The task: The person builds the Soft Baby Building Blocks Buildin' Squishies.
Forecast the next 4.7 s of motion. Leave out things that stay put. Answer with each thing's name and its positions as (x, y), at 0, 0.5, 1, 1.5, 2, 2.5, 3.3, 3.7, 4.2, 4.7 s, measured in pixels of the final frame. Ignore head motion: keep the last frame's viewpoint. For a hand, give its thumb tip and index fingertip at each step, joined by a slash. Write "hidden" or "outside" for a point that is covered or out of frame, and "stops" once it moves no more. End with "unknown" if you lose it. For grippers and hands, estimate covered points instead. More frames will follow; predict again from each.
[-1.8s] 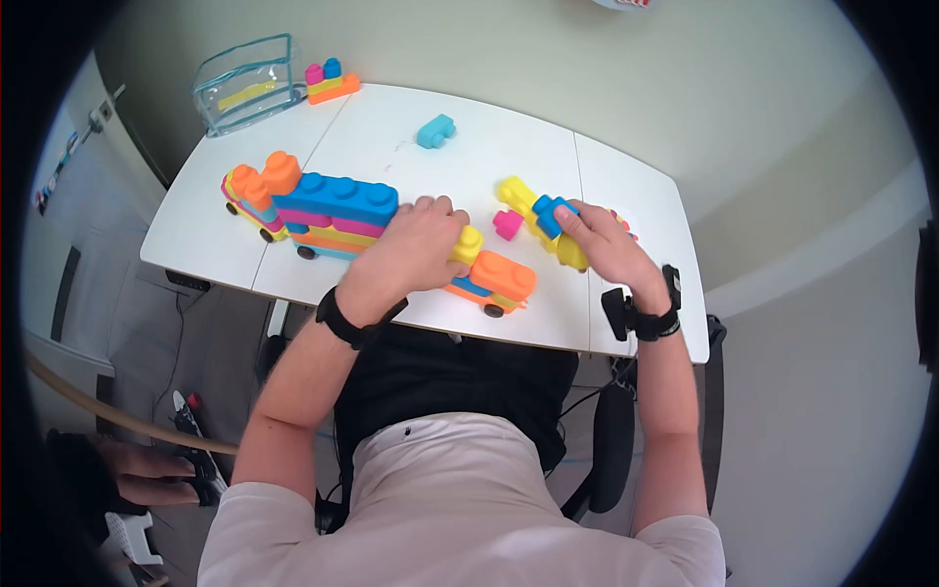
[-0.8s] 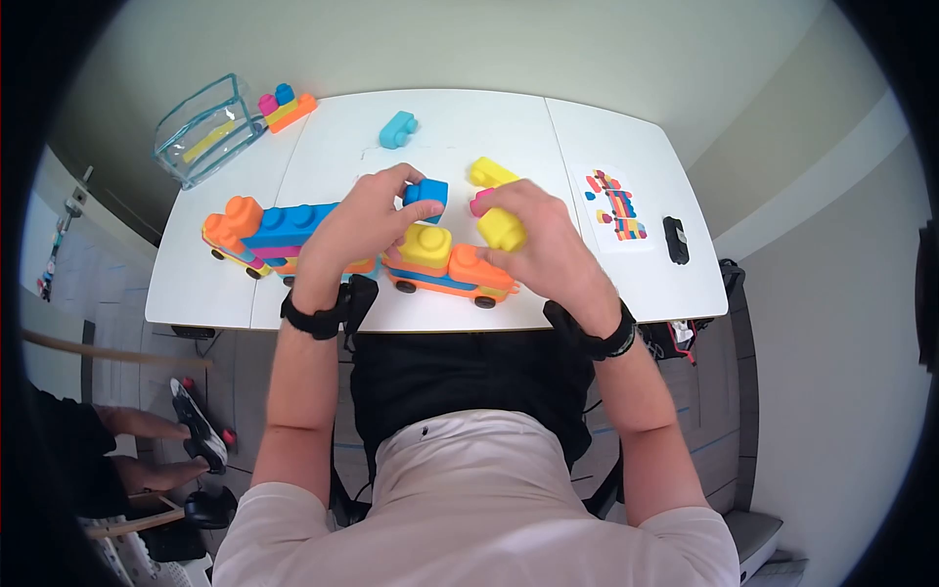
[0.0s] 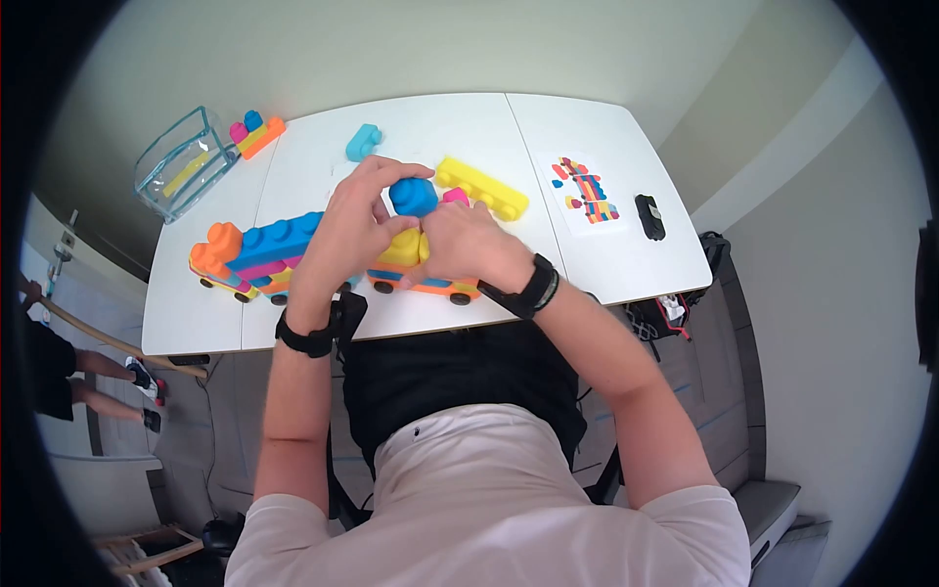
small blue block: (412, 197) (470, 206) (465, 250) (449, 247) stops
long yellow block: (483, 188) (483, 188) (483, 188) (483, 188) (483, 188) (483, 188) (483, 188) (447, 171) (355, 121) (398, 203)
small pink block: (455, 198) (455, 198) (455, 198) (455, 198) (458, 199) (425, 162) (423, 149) (467, 181) (411, 150) (504, 159)
light blue two-stud block: (362, 142) (362, 142) (362, 142) (362, 142) (362, 142) (362, 142) (459, 156) (456, 165) (447, 187) (499, 219)
toy train wagon with orange base: (420, 277) (420, 277) (428, 276) (419, 277) (427, 273) (416, 274) (410, 269) (407, 279) (398, 273) (398, 273)
left hand: (407, 222)/(420, 163) (428, 240)/(434, 163) (412, 249)/(425, 223) (400, 250)/(413, 225) (401, 253)/(411, 225) (401, 254)/(410, 229) (398, 256)/(401, 232) (398, 251)/(400, 225) (407, 170)/(371, 122) (374, 241)/(388, 185)
right hand: (413, 284)/(433, 235) (470, 226)/(473, 182) (467, 264)/(473, 232) (455, 265)/(456, 224) (456, 214)/(451, 163) (422, 173)/(427, 147) (412, 162)/(434, 141) (475, 189)/(482, 160) (395, 181)/(405, 125) (487, 172)/(489, 144)

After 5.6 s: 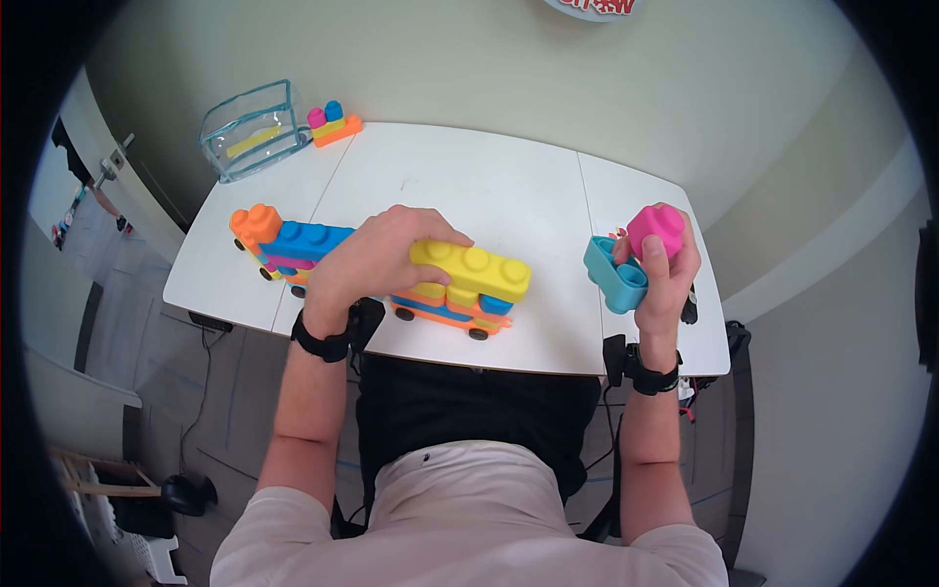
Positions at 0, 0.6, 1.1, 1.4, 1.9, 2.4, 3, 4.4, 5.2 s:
small blue block: (494, 304) (494, 304) (514, 277) (521, 284) stops
long yellow block: (471, 269) (470, 272) (473, 248) (478, 252) (487, 265) stops
small pink block: (654, 232) (636, 229) (628, 223) (621, 228) (610, 231) (585, 228) (577, 219) (532, 245) (541, 246)
light blue two-stud block: (613, 274) (600, 272) (592, 271) (585, 277) (552, 271) (532, 241) (490, 219) (479, 239) (482, 239)
toy train wagon with orange base: (448, 313) (464, 316) (484, 296) stops
left hand: (442, 276)/(466, 240) (446, 293)/(479, 232) (460, 262)/(503, 214) (467, 276)/(508, 221) (525, 298)/(536, 229) (512, 266)/(529, 209) (478, 234)/(504, 187) (472, 250)/(482, 217) (471, 250)/(480, 220)
right hand: (643, 232)/(642, 208) (618, 231)/(625, 208) (606, 226)/(616, 202) (603, 226)/(607, 204) (630, 236)/(580, 209) (589, 231)/(559, 203) (559, 234)/(584, 186) (535, 250)/(550, 206) (534, 254)/(554, 217)

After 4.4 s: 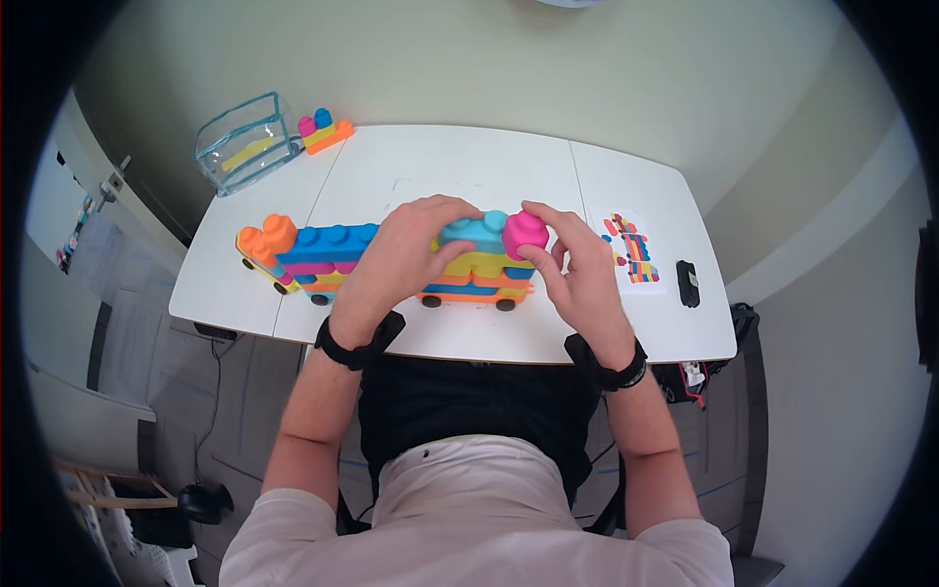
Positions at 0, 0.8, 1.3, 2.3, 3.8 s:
small blue block: (518, 273) (518, 273) (518, 273) (543, 260) (601, 230)
small yellow block: (487, 271) (487, 271) (487, 271) (512, 257) (580, 215)
long yellow block: (481, 260) (481, 260) (481, 260) (495, 243) (572, 195)
small pink block: (525, 235) (534, 236) (534, 224) (559, 220) (624, 200)
light blue two-stud block: (474, 233) (477, 232) (477, 234) (505, 216) (587, 172)
toy train wagon with orange base: (474, 289) (474, 289) (474, 289) (495, 283) (559, 232)
toy train wagon with blue top: (326, 260) (326, 260) (326, 260) (377, 262) (466, 179)
toy train engine with yellow base: (260, 261) (260, 261) (260, 261) (260, 261) (370, 216)
left hand: (468, 244)/(476, 212) (467, 244)/(474, 214) (467, 243)/(474, 214) (394, 228)/(387, 154) (364, 221)/(351, 195)
right hand: (528, 240)/(540, 196) (528, 244)/(545, 207) (528, 235)/(544, 195) (552, 229)/(568, 199) (610, 201)/(635, 185)

